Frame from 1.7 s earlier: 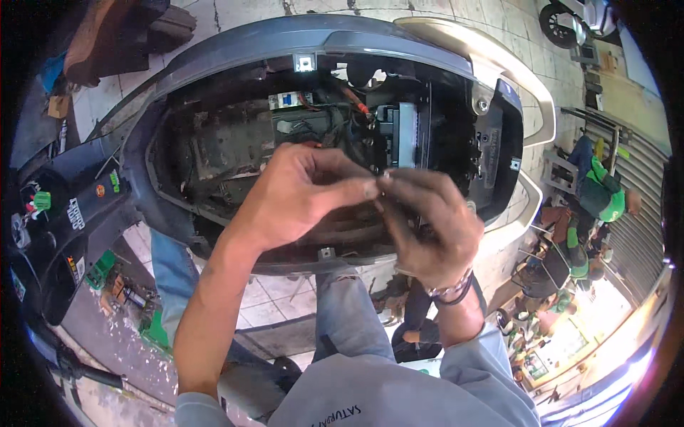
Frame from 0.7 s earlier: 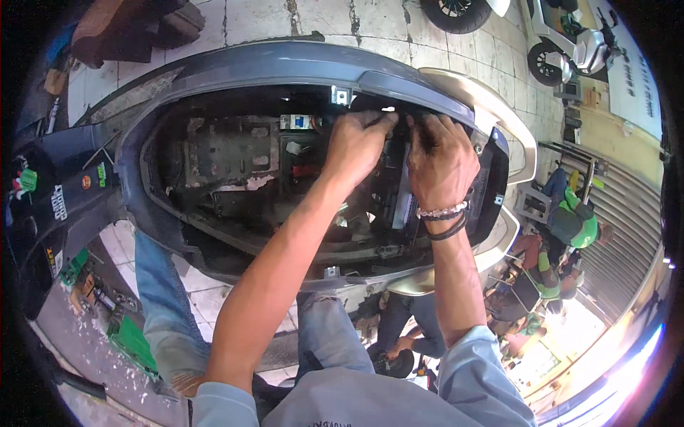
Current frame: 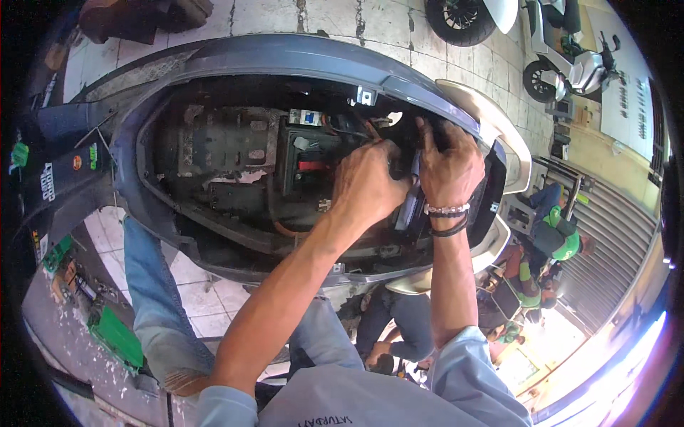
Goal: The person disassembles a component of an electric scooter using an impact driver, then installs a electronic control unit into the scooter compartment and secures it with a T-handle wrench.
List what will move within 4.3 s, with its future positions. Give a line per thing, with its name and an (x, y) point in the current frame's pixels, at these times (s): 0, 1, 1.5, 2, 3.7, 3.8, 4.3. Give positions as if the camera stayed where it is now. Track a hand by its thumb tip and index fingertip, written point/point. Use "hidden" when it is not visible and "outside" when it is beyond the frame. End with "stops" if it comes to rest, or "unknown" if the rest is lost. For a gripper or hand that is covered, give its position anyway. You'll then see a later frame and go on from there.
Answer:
left hand: (406, 175)/(396, 153) (403, 173)/(399, 151) (403, 171)/(399, 151) (406, 169)/(401, 154) (371, 252)/(371, 235) stops
right hand: (424, 120)/(438, 128) (425, 124)/(438, 124) (420, 126)/(438, 126) (421, 126)/(436, 125) (410, 226)/(431, 176) (412, 224)/(432, 177) (412, 220)/(433, 179)

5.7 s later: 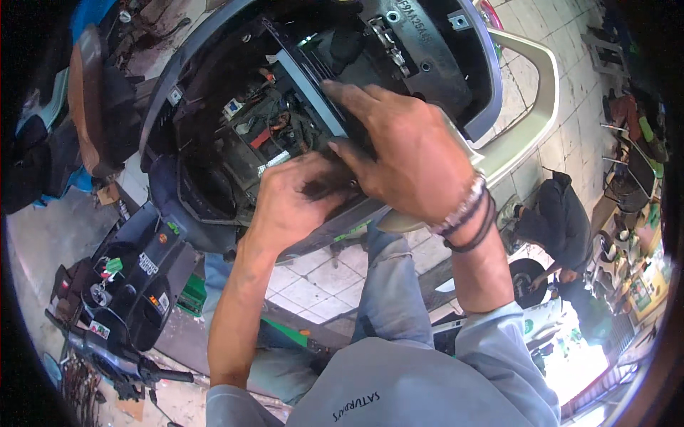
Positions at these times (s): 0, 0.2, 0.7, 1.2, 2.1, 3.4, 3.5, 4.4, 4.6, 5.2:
black cordless impact driver: hidden hidden hidden (395, 231) (342, 261) outside outside (175, 399) (160, 386) (142, 378)
left hand: (343, 193)/(343, 179) (341, 192)/(340, 173) (341, 193)/(348, 177) (283, 190)/(277, 179) (151, 222)/(140, 210) (411, 246)/(450, 224) (417, 225)/(459, 205) (367, 216)/(409, 200) (371, 209)/(412, 193) (357, 212)/(392, 190)
right hand: (353, 140)/(340, 86) (363, 152)/(362, 118) (365, 155)/(363, 128) (467, 205)/(466, 204) (347, 251)/(346, 249) (520, 308)/(555, 261) (524, 314)/(562, 258) (418, 375)/(347, 294) (438, 352)/(353, 241) (369, 357)/(289, 239)

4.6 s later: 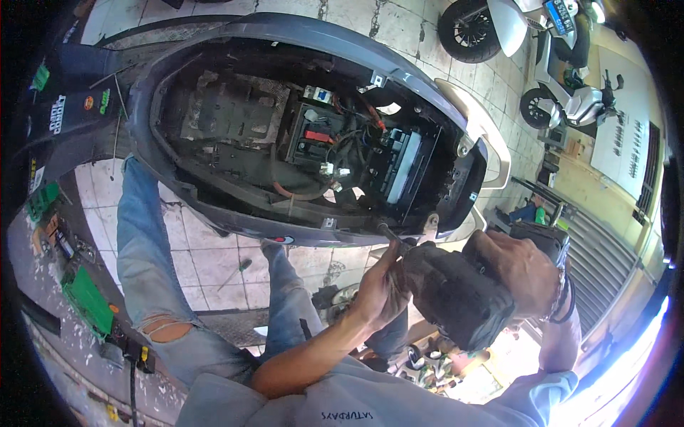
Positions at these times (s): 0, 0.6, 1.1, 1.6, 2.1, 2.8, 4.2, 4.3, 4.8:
black cordless impact driver: (457, 294) (460, 287) (423, 284) (429, 292) (425, 294) (527, 207) (512, 108) (516, 107) (512, 120)
left hand: (388, 241)/(425, 245) (392, 239)/(424, 240) (385, 229)/(425, 236) (384, 227)/(426, 231) (383, 227)/(425, 230) (465, 146)/(491, 160) (446, 101)/(480, 108) stops
right hand: (480, 284)/(477, 249) (481, 276)/(469, 241) (455, 269)/(438, 243) (460, 262)/(440, 244) (452, 262)/(436, 243) (535, 230)/(544, 200) (530, 163)/(522, 96) (542, 175)/(536, 98) (535, 128)/(521, 95)

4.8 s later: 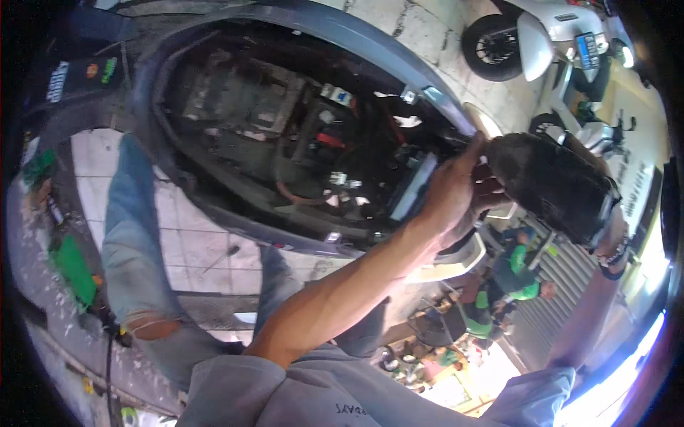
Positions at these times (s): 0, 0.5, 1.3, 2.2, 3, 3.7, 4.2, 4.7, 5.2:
black cordless impact driver: (550, 187) (495, 208) (299, 279) hidden hidden hidden hidden hidden hidden
metal T-handle wrench: (125, 64) (125, 64) (125, 64) (125, 64) (72, 63) (446, 380) (448, 257) (380, 239) (359, 236)
left hand: (471, 129)/(502, 143) (465, 147)/(484, 167) (317, 308)/(316, 294) (90, 120)/(88, 119) (96, 96)/(97, 102) (295, 393)/(281, 374) (49, 300)/(84, 203) outside (415, 120)/(477, 104)
right hand: (560, 180)/(551, 139) (529, 234)/(537, 199) (291, 286)/(308, 276) (300, 249)/(307, 247) (320, 249)/(326, 249) (410, 333)/(400, 303) (446, 272)/(427, 272) (425, 276)/(409, 267) (427, 294)/(404, 288)

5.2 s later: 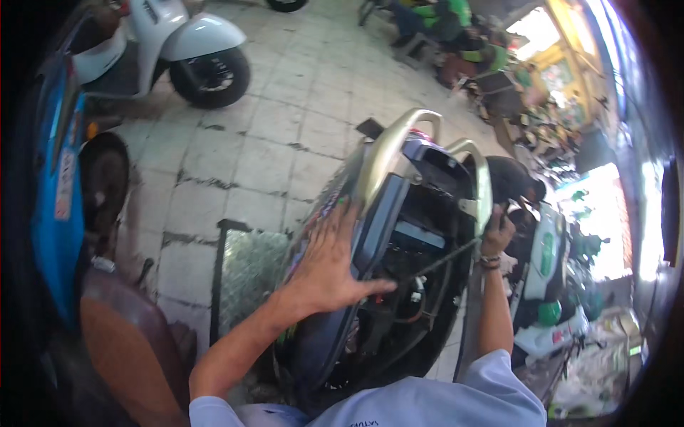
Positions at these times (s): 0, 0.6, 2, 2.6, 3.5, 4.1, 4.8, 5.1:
metal T-handle wrench: (445, 259) (450, 290) (433, 324) (511, 337) (453, 304) (451, 369) (379, 359) (413, 375)
left hand: (385, 272)/(349, 195) (395, 152)/(390, 140) (376, 143)/(369, 146) (345, 116)/(343, 120) (364, 115)/(336, 106) (390, 134)/(369, 124) (376, 133)/(375, 131) (375, 123)/(350, 109)
right hand: (496, 204)/(486, 218) (499, 232)/(503, 212) (438, 313)/(451, 315) (529, 314)/(527, 310) (458, 318)/(445, 316) (434, 415)/(447, 411) (371, 377)/(375, 373) (415, 400)/(418, 392)

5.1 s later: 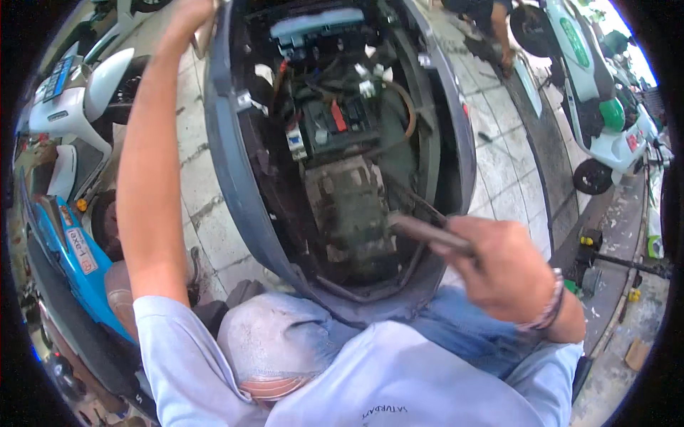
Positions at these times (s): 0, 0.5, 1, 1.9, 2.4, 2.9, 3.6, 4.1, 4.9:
metal T-handle wrench: (424, 211) outside outside hidden hidden hidden hidden hidden hidden
cable with orange-red end: (281, 72) (281, 72) (281, 72) (292, 78) (282, 79) (289, 85) (282, 78) (278, 85) (273, 73)
left hand: outside/(200, 7) outside outside (276, 24)/(268, 21) (264, 68)/(251, 52) (307, 68)/(280, 77) (288, 78)/(262, 81) (274, 74)/(262, 64) (263, 65)/(253, 62)
right hand: (446, 258)/(448, 241) outside outside (285, 84)/(295, 79) (274, 84)/(282, 84) (276, 92)/(274, 99) (283, 138)/(289, 131) (268, 109)/(282, 105) (262, 83)/(266, 88)

